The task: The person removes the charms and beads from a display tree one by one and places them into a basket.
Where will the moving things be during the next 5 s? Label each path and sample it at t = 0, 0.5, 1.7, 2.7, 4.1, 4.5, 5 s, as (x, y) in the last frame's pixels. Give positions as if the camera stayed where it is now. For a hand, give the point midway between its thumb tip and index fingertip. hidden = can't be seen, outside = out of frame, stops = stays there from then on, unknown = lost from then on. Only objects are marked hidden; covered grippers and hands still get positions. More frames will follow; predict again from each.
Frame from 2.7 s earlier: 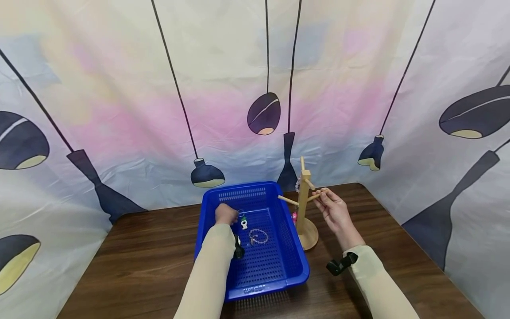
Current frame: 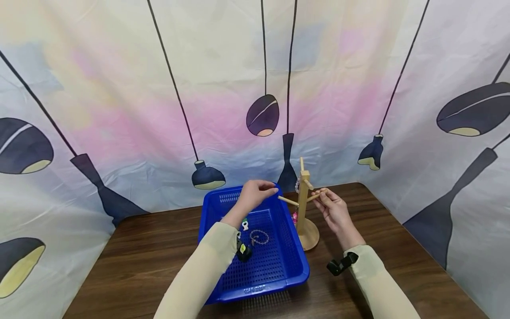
pink charm keychain: (295, 216) (295, 216) (296, 219) (302, 225) hidden (304, 225) (304, 223)
left hand: (270, 189) (276, 194) (278, 205) (296, 219) (309, 217) stops
right hand: (315, 191) (315, 191) (314, 189) (305, 184) (323, 175) (327, 167) (324, 166)

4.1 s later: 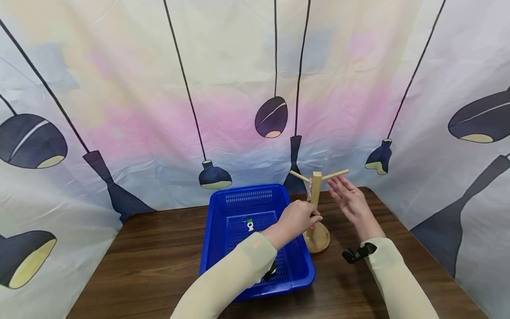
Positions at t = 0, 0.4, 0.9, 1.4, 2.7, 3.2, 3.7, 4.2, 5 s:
left hand: (315, 219) (316, 219) (317, 219) (311, 212) (305, 210) (304, 210) (303, 210) (305, 213) (306, 213)

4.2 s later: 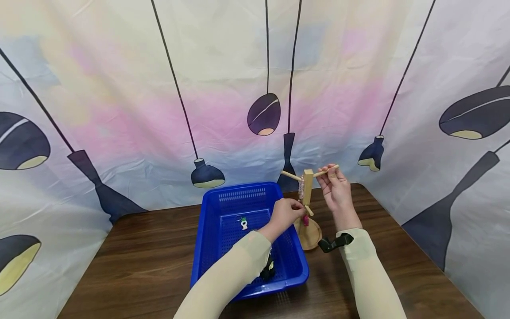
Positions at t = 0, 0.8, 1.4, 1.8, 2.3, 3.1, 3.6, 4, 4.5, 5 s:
pink charm keychain: (306, 220) (308, 220) (307, 219) (308, 220) (309, 223) (310, 225) (315, 230) (311, 226) (294, 229) (272, 226)
left hand: (299, 211) (300, 211) (301, 210) (302, 211) (304, 214) (305, 217) (308, 219) (303, 215) (284, 216) (262, 214)

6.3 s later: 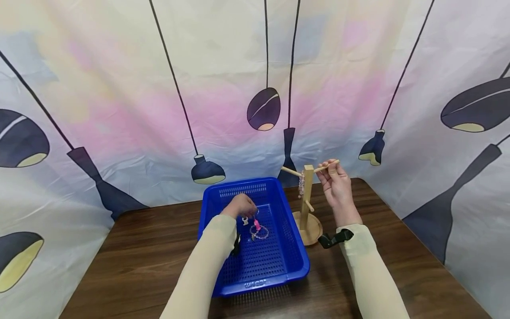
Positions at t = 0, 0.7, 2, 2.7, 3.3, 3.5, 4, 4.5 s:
left hand: (250, 213) (243, 212) (242, 214) (238, 213) (253, 200) (259, 196) (275, 175) (279, 168)

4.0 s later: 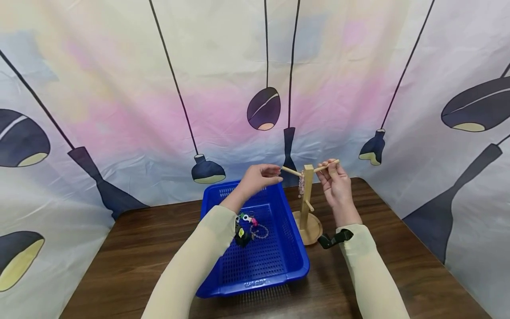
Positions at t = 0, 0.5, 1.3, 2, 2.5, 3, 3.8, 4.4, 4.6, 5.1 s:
pale pink bead bracelet: (301, 185) (301, 185) (301, 187) (305, 193) (310, 193) (312, 196) (311, 192) stops
left hand: (275, 174) (279, 167) (282, 175) (295, 188) (305, 193) (312, 194) (319, 194) stops
right hand: (325, 160) (325, 160) (322, 159) (312, 156) (305, 156) (300, 156) (297, 158) (298, 160) (310, 161) (336, 175)

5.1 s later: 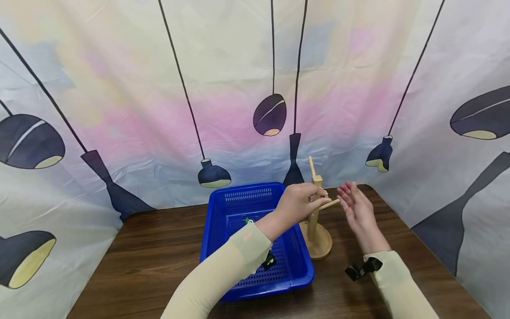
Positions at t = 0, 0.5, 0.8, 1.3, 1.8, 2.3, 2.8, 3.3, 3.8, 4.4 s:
left hand: (323, 199) (323, 199) (323, 200) (323, 199) (322, 199) (315, 192) (306, 187) (309, 191) stops
right hand: (342, 181) (328, 196) (324, 199) stops

